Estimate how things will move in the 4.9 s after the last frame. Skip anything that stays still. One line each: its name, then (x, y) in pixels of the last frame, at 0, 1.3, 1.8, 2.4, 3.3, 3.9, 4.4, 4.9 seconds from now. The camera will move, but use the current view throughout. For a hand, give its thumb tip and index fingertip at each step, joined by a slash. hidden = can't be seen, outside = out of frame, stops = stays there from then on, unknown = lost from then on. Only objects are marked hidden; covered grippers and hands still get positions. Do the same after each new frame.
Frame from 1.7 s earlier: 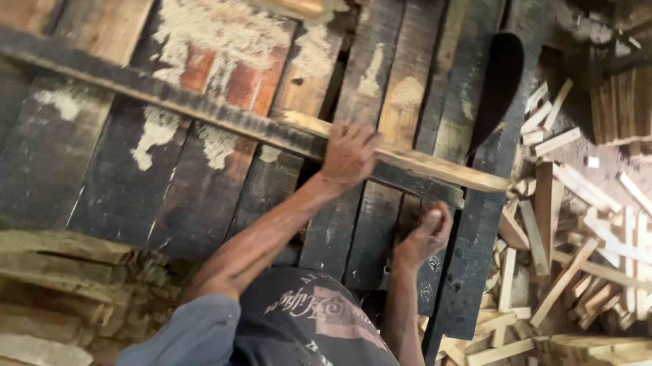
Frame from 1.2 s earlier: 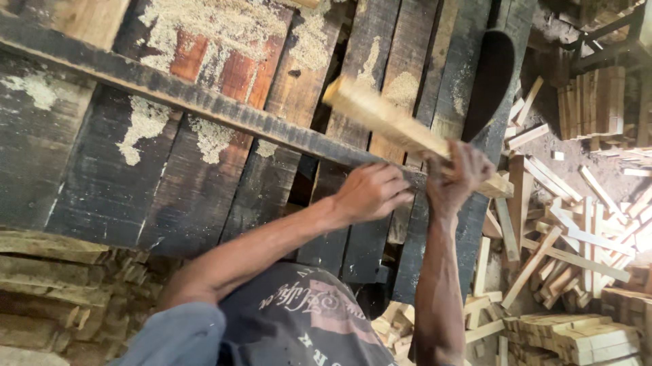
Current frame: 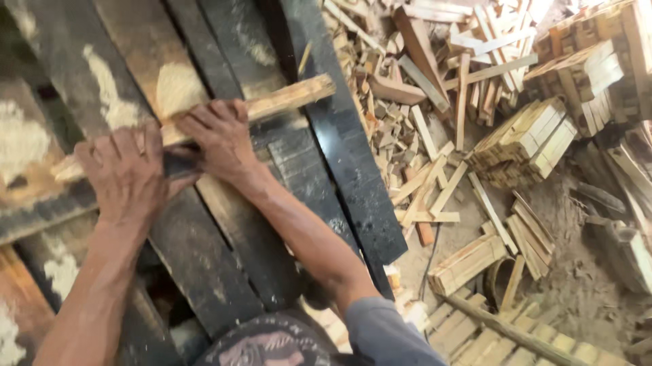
orange-brown wooden plank: hidden outside (27, 169) (207, 153) (174, 135) (223, 53) (228, 140) (229, 142)
sliding wooden saw table with fence: (132, 203) (31, 330) (67, 289) (106, 202) (93, 212) (4, 287) (3, 275) (12, 261)
left hand: (200, 175)/(144, 133) outside (21, 195)/(10, 154) (216, 201)/(184, 148) (187, 184)/(137, 132) (241, 151)/(229, 142) (222, 195)/(172, 144) (223, 194)/(174, 145)
right hand: (168, 150)/(173, 117) (160, 231)/(165, 217) (142, 235)/(147, 208) (220, 159)/(220, 131) (194, 142)/(191, 114) (259, 138)/(260, 100) (236, 144)/(237, 126) (229, 148)/(237, 127)

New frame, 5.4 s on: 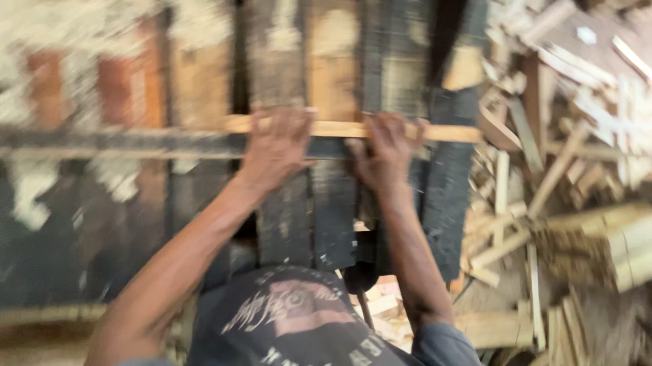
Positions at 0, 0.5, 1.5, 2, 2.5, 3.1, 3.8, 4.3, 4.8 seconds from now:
orange-brown wooden plank: (351, 129) (352, 92) hidden hidden hidden hidden hidden hidden hidden
long pale wooden plank: hidden hidden outside outside outside (112, 139) (230, 129) (255, 120) (183, 169)
sliding wooden saw table with fence: (194, 145) (251, 138) (195, 116) (170, 106) (137, 131) (139, 165) (201, 134) (215, 127) (149, 179)
left hand: (312, 168)/(308, 110) (315, 145)/(322, 73) outside outside outside (159, 156)/(136, 91) (215, 167)/(194, 110) (196, 160)/(175, 104) (231, 163)/(215, 138)
right hand: (346, 140)/(366, 116) (329, 105)/(346, 83) unknown

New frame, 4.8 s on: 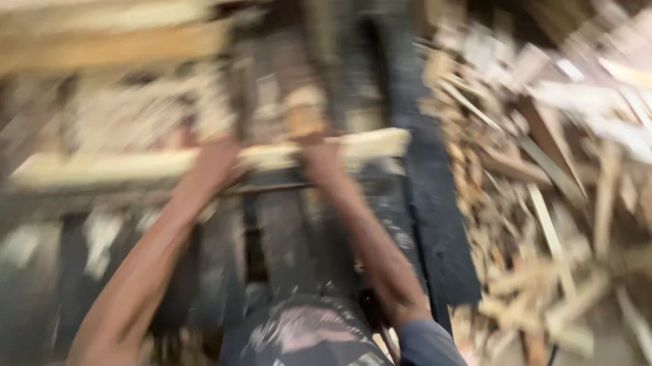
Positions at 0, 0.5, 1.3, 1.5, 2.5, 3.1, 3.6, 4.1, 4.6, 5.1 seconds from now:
long pale wooden plank: (214, 161) (187, 94) (396, 129) (379, 142) (339, 139) (340, 141) (334, 131) (344, 122) (268, 88) hidden
short pale plank with tapered end: hidden hidden hidden hidden hidden hidden hidden hidden (463, 137) (390, 212)
sliding wooden saw table with fence: (194, 193) (71, 247) (164, 187) (159, 186) (181, 181) (185, 171) (277, 155) (236, 135) (196, 111) (184, 162)
left hand: (251, 167)/(238, 149) (144, 58)/(178, 32) (301, 246)/(302, 235) (303, 200)/(297, 166) (297, 179)/(278, 135) (297, 181)/(285, 141) (287, 167)/(276, 121) (287, 156)/(282, 108) (280, 123)/(269, 82) (229, 164)/(217, 143)
right hand: (303, 165)/(297, 155) (275, 78)/(282, 76) (431, 141)/(455, 142) (410, 149)/(429, 140) (388, 147)/(408, 138) (395, 153)/(409, 144) (488, 142)/(481, 146) (484, 123)/(471, 121) (506, 120)/(509, 137) (438, 197)/(458, 215)

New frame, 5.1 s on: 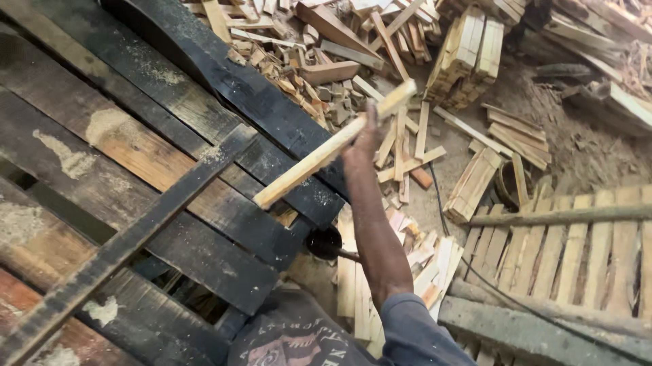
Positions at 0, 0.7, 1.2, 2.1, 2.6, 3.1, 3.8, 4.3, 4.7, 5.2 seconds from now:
short pale plank with tapered end: (336, 144) (182, 172) (194, 169) (180, 144) (185, 136) (178, 144) (169, 152) (167, 139) (202, 157) (214, 58)
sliding wooden saw table with fence: (127, 239) (127, 239) (145, 226) (125, 223) (46, 275) (58, 280) (151, 225) (153, 223) (138, 247) (105, 291)
left hand: (164, 215)/(128, 205) (177, 193)/(162, 175) (212, 214)/(170, 172) (196, 195)/(160, 143) (177, 165)/(160, 133) (167, 169)/(152, 138) (187, 190)/(158, 144) (187, 187)/(147, 131) (222, 181)/(180, 153) (228, 150)/(213, 146)
right hand: (369, 104)/(385, 109) (220, 139)/(269, 124) (196, 180)/(191, 155) (192, 152)/(181, 136) (192, 140)/(181, 129) (182, 151)/(176, 133) (181, 152)/(179, 136) (177, 142)/(168, 123) (241, 156)/(244, 141) (231, 135)/(215, 113)

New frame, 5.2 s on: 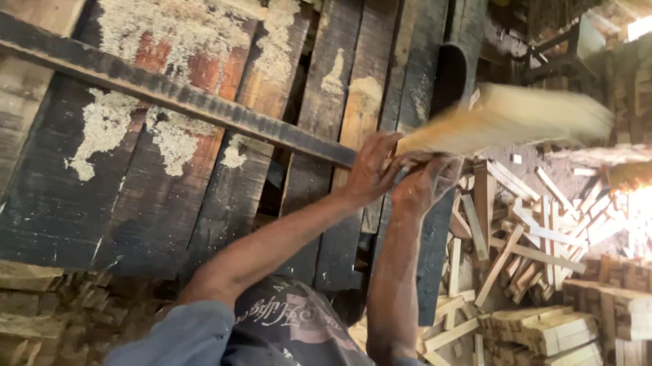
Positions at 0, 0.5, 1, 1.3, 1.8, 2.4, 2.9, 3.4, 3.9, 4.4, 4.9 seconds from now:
short pale plank with tapered end: (499, 120) (365, 135) (358, 132) (355, 101) (355, 125) outside hidden hidden hidden hidden hidden
pinkish pale wooden plank: hidden hidden hidden hidden hidden outside outside (307, 51) (320, 97) (313, 69) (307, 103)
sliding wooden saw table with fence: (204, 107) (204, 107) (240, 112) (277, 122) (248, 124) (215, 107) (213, 112) (291, 92) (303, 105) (275, 83) (197, 86)
left hand: (403, 158)/(400, 144) (347, 168)/(358, 118) (337, 160)/(347, 114) (336, 131)/(348, 82) (328, 132)/(335, 100) (222, 13)/(235, 13) outside (318, 66)/(335, 44) (329, 129)/(343, 86) (300, 112)/(323, 55) (319, 127)/(320, 83)
right hand: (442, 161)/(440, 136) (363, 143)/(376, 130) (361, 139)/(372, 124) (358, 112)/(374, 97) (348, 128)/(362, 113) (300, 178)/(306, 175) (303, 174)/(310, 173) (329, 101)/(351, 82) (337, 111)/(346, 93) (331, 88)/(345, 70) (329, 116)/(340, 98)

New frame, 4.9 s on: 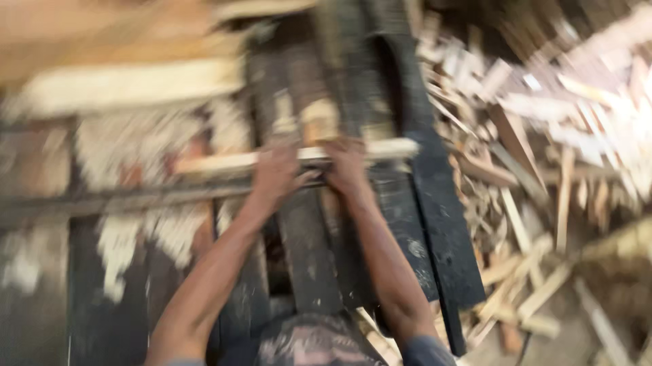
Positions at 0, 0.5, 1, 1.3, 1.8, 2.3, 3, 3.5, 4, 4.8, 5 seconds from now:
pinkish pale wooden plank: (295, 157) (399, 98) (328, 141) (334, 144) (302, 139) (295, 116) (352, 51) hidden hidden hidden hidden
wide cream wooden board: (132, 86) (132, 86) (132, 86) (132, 86) (132, 86) (132, 86) (115, 46) (140, 111) (355, 165) (363, 121) (368, 111)
sliding wooden saw table with fence: (199, 193) (164, 178) (164, 178) (178, 176) (243, 172) (256, 154) (221, 220) (221, 220) (237, 202) (245, 163) (243, 156)
left hand: (313, 174)/(297, 137) (368, 126)/(354, 103) (298, 186)/(282, 133) (297, 185)/(284, 133) (280, 175)/(272, 126) (284, 163)/(268, 99) (180, 89)/(153, 41) (204, 156)/(182, 120) (321, 194)/(309, 155) (311, 166)/(297, 121) (316, 158)/(302, 99)
right hand: (318, 160)/(320, 141) (392, 126)/(389, 100) (334, 146)/(342, 130) (328, 152)/(341, 135) (313, 145)/(323, 123) (309, 120)/(325, 103) (310, 84)/(320, 53) (217, 141)/(219, 107) (320, 171)/(329, 156) (325, 133)/(327, 117) (320, 123)/(329, 105)

